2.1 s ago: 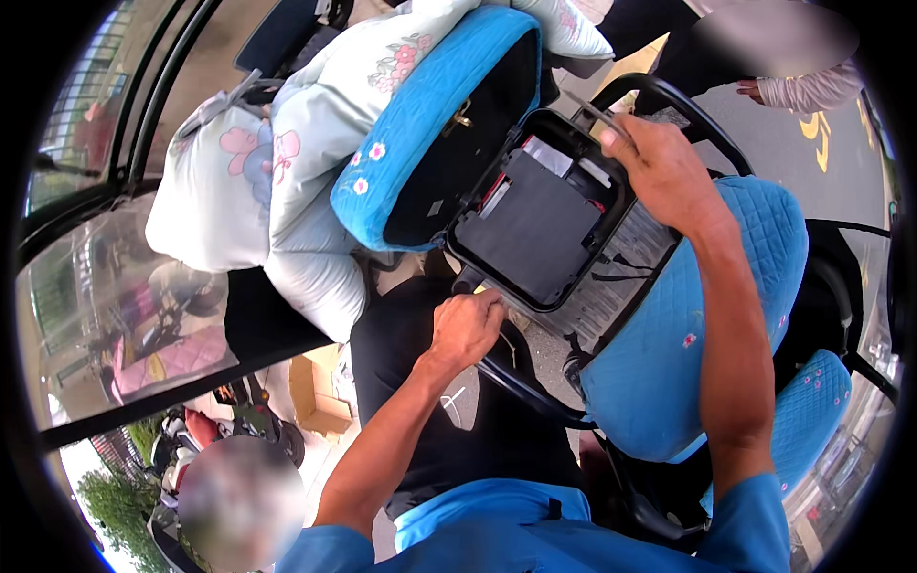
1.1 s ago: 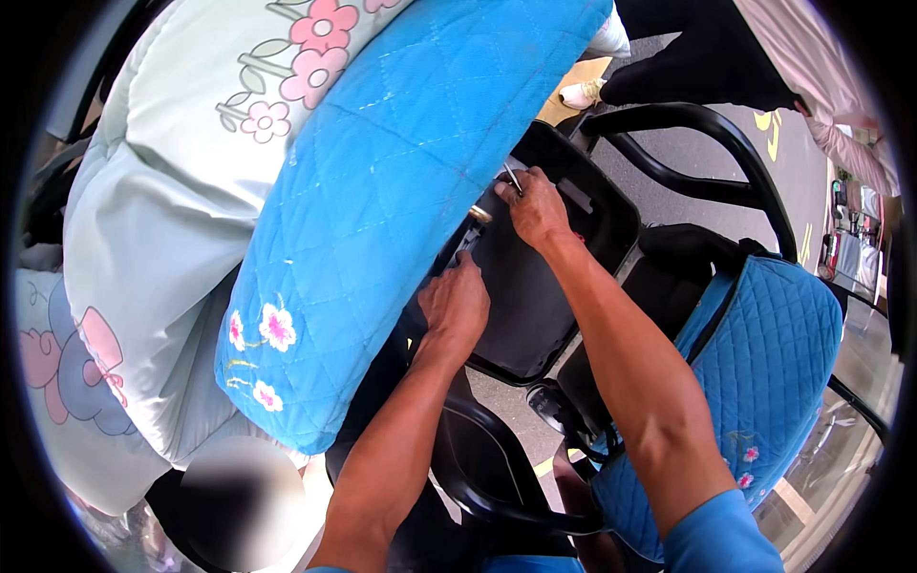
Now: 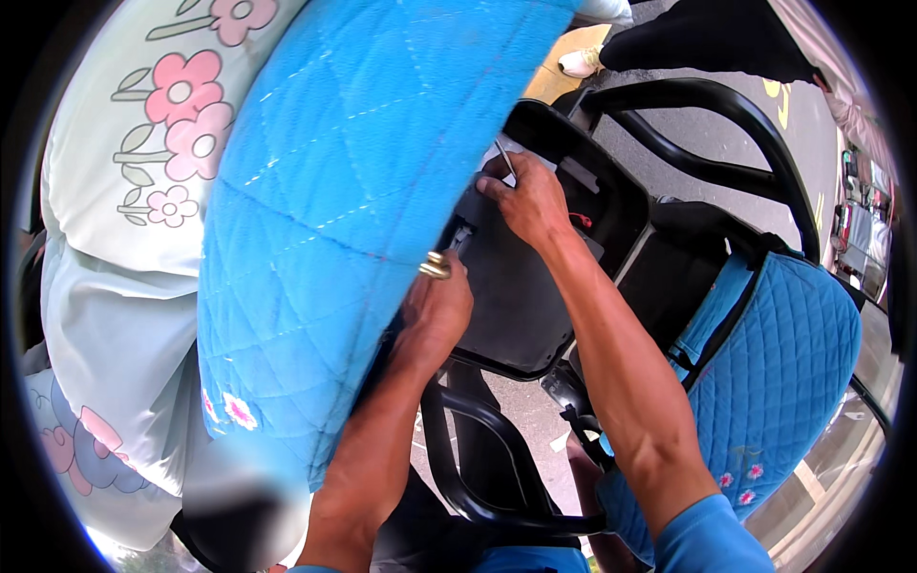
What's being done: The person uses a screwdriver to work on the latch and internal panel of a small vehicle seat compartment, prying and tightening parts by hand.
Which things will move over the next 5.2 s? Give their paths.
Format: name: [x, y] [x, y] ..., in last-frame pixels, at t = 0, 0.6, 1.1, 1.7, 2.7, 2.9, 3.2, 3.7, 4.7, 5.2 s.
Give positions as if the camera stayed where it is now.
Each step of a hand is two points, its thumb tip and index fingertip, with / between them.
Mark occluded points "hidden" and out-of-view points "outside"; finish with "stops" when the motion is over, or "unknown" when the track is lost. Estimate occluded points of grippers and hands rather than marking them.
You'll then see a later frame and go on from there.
metal screwdriver with dark handle: [507, 163] [512, 162] [500, 214] [517, 198] hidden hidden hidden hidden hidden hidden
dark grey plastic cover panel: [512, 279] [512, 283] [502, 300] stops
left hand: [459, 267]/[450, 273] [465, 246]/[460, 248] [457, 217]/[471, 233] [471, 224]/[469, 219] [457, 223]/[456, 220] [461, 221]/[462, 215] [462, 220]/[465, 214] [461, 219]/[465, 209] [460, 221]/[464, 209] [490, 264]/[483, 259]
right hand: [486, 183]/[495, 172] [498, 179]/[505, 164] [471, 241]/[468, 227] [497, 200]/[498, 190] [482, 196]/[484, 186] [481, 196]/[484, 186] [478, 196]/[483, 187] [475, 195]/[483, 188] [471, 197]/[484, 189] [466, 198]/[481, 187]

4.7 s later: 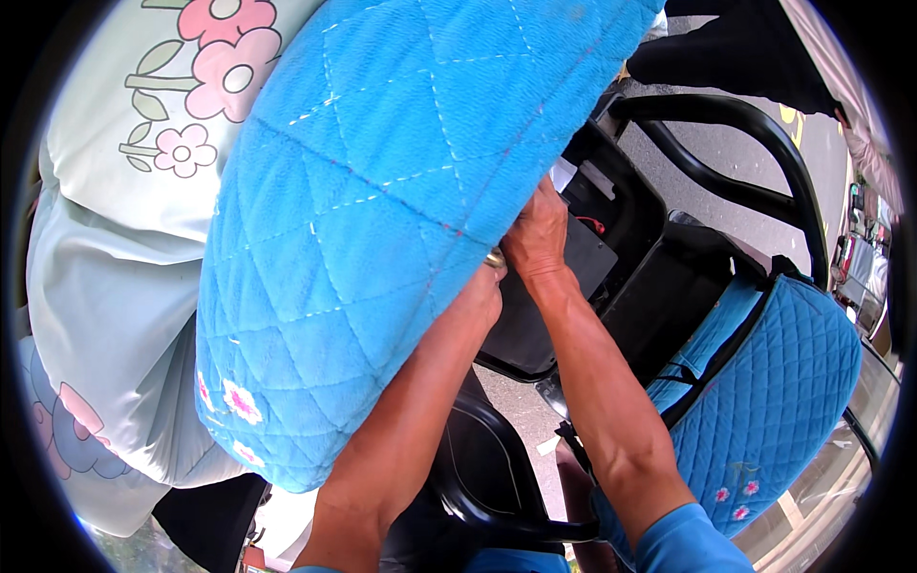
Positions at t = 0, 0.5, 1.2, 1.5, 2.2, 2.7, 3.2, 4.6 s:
metal screwdriver with dark handle: hidden hidden [529, 170] [490, 271] [489, 264] [492, 229] [435, 257] hidden
left hand: [478, 214]/[482, 202] [504, 261]/[497, 255] [462, 333]/[456, 328] [438, 295]/[447, 285] [445, 315]/[428, 302] [447, 334]/[469, 274] [473, 354]/[475, 350] [444, 350]/[445, 340]
right hand: [492, 190]/[505, 184] [486, 191]/[502, 182] [497, 182]/[510, 178] [457, 298]/[461, 293] [458, 291]/[467, 290] [478, 257]/[482, 250] [427, 290]/[427, 279] [441, 284]/[440, 276]

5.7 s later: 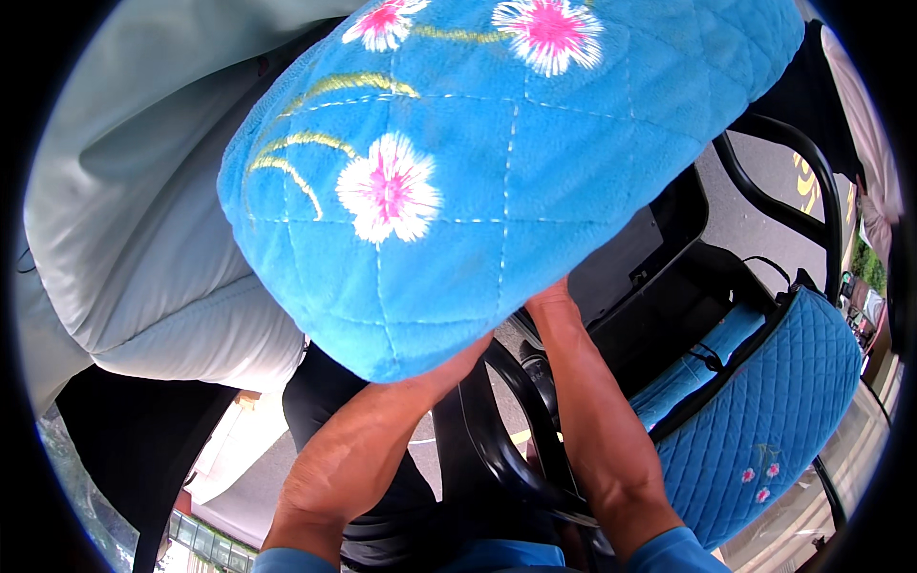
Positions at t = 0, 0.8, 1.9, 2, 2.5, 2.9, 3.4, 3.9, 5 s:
left hand: [473, 285]/[477, 267] [495, 297]/[512, 247] [473, 301]/[473, 292] [472, 299]/[472, 292] [466, 294]/[468, 292] [466, 296]/[463, 293] [469, 296]/[461, 294] [477, 299]/[462, 297] [482, 289]/[478, 288]
right hand: [510, 218]/[513, 212] [606, 271]/[607, 273] [490, 216]/[495, 210] [489, 217]/[494, 211] [489, 215]/[494, 212] [484, 217]/[489, 210] [482, 211]/[499, 208] [481, 213]/[499, 208] [477, 216]/[495, 217]

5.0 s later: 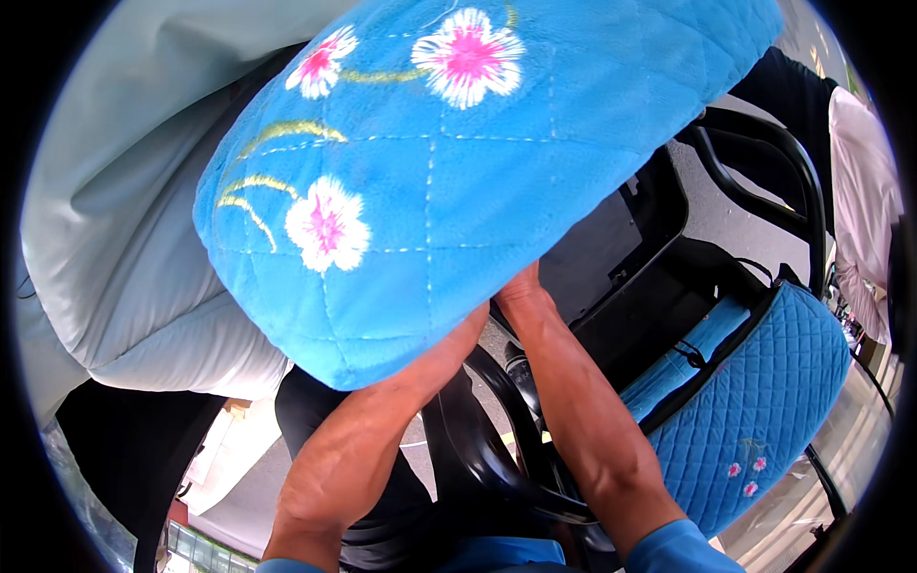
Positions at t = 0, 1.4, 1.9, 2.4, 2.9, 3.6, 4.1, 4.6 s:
metal screwdriver with dark handle: hidden [564, 118] [624, 201] [624, 197] [623, 204] [623, 204] [804, 201] [677, 488]
dark grey plastic cover panel: [585, 255] [549, 241] [554, 234] [550, 235] [547, 235] [550, 238] stops
left hand: [465, 291]/[462, 291] [491, 270]/[468, 264] [503, 271]/[531, 207] [487, 259]/[535, 188] [485, 256]/[533, 189] [497, 253]/[535, 193] [587, 465]/[573, 455] [556, 456]/[543, 447]
right hand: [459, 219]/[477, 220] [556, 133]/[567, 138] [613, 210]/[606, 216] [609, 207]/[602, 222] [609, 214]/[600, 224] [611, 220]/[604, 227] [797, 239]/[774, 242] [685, 485]/[675, 475]

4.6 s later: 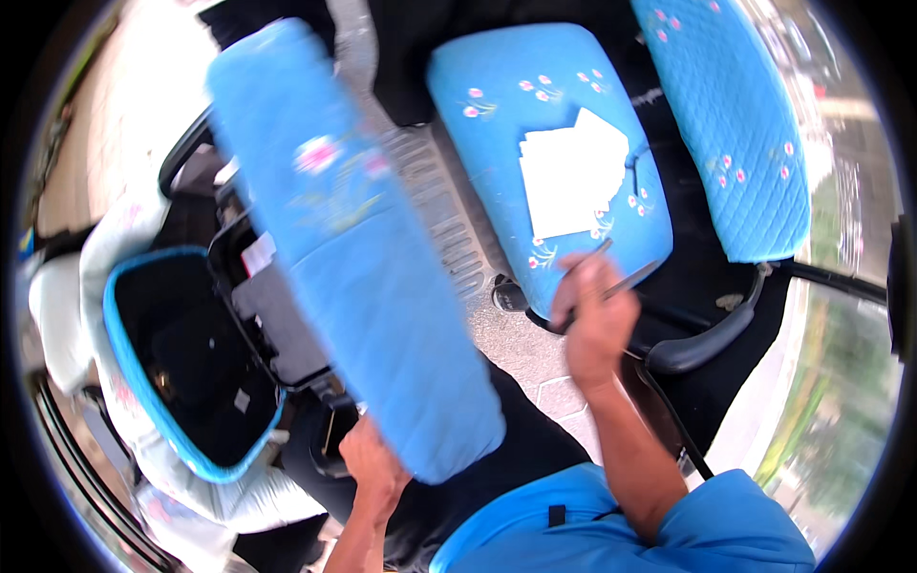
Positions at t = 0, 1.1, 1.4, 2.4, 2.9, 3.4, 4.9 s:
metal screwdriver with dark handle: [585, 275] [435, 273] [423, 261] [445, 365] [469, 494] [236, 414] hidden
left hand: [397, 413]/[389, 415] [368, 398]/[362, 404] [364, 399]/[357, 405] [390, 410]/[384, 413] [378, 418]/[379, 410] [271, 454]/[273, 429] [341, 312]/[328, 279]
right hand: [581, 262]/[554, 273] [440, 278]/[445, 276] [425, 270]/[432, 263] [438, 381]/[439, 384] [430, 527]/[431, 515] [264, 442]/[267, 435] [570, 472]/[578, 467]

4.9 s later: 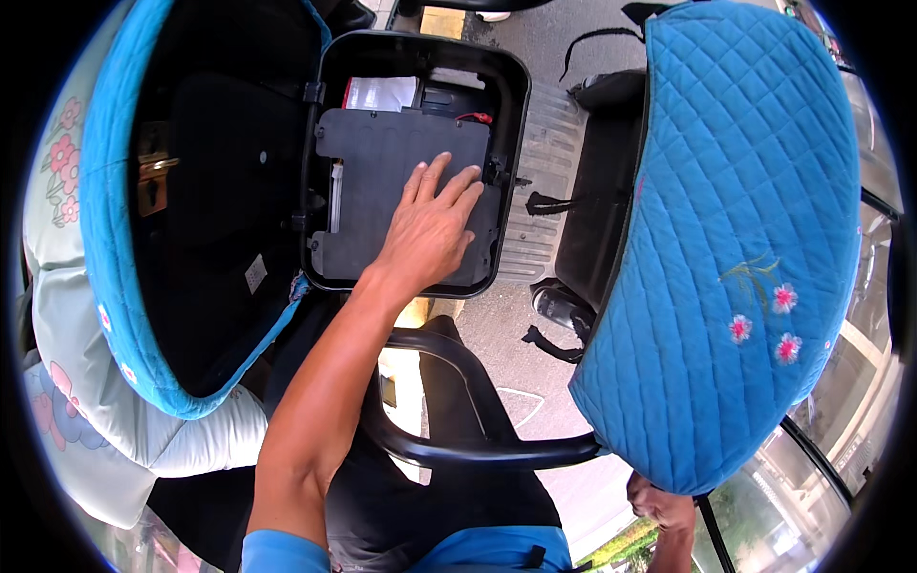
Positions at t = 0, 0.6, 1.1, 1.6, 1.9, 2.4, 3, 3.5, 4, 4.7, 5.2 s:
metal screwdriver with dark handle: hidden [565, 300] [528, 257] [503, 253] [502, 251] [489, 241] [492, 246] [491, 234] [490, 237] [496, 230] [517, 234]
right hand: [635, 496]/[634, 492] [536, 310]/[538, 310] [499, 260]/[501, 251] [495, 256]/[493, 236] [495, 254]/[490, 236] [491, 250]/[490, 235] [490, 252]/[490, 237] [486, 246]/[490, 236] [486, 248]/[493, 241] stops

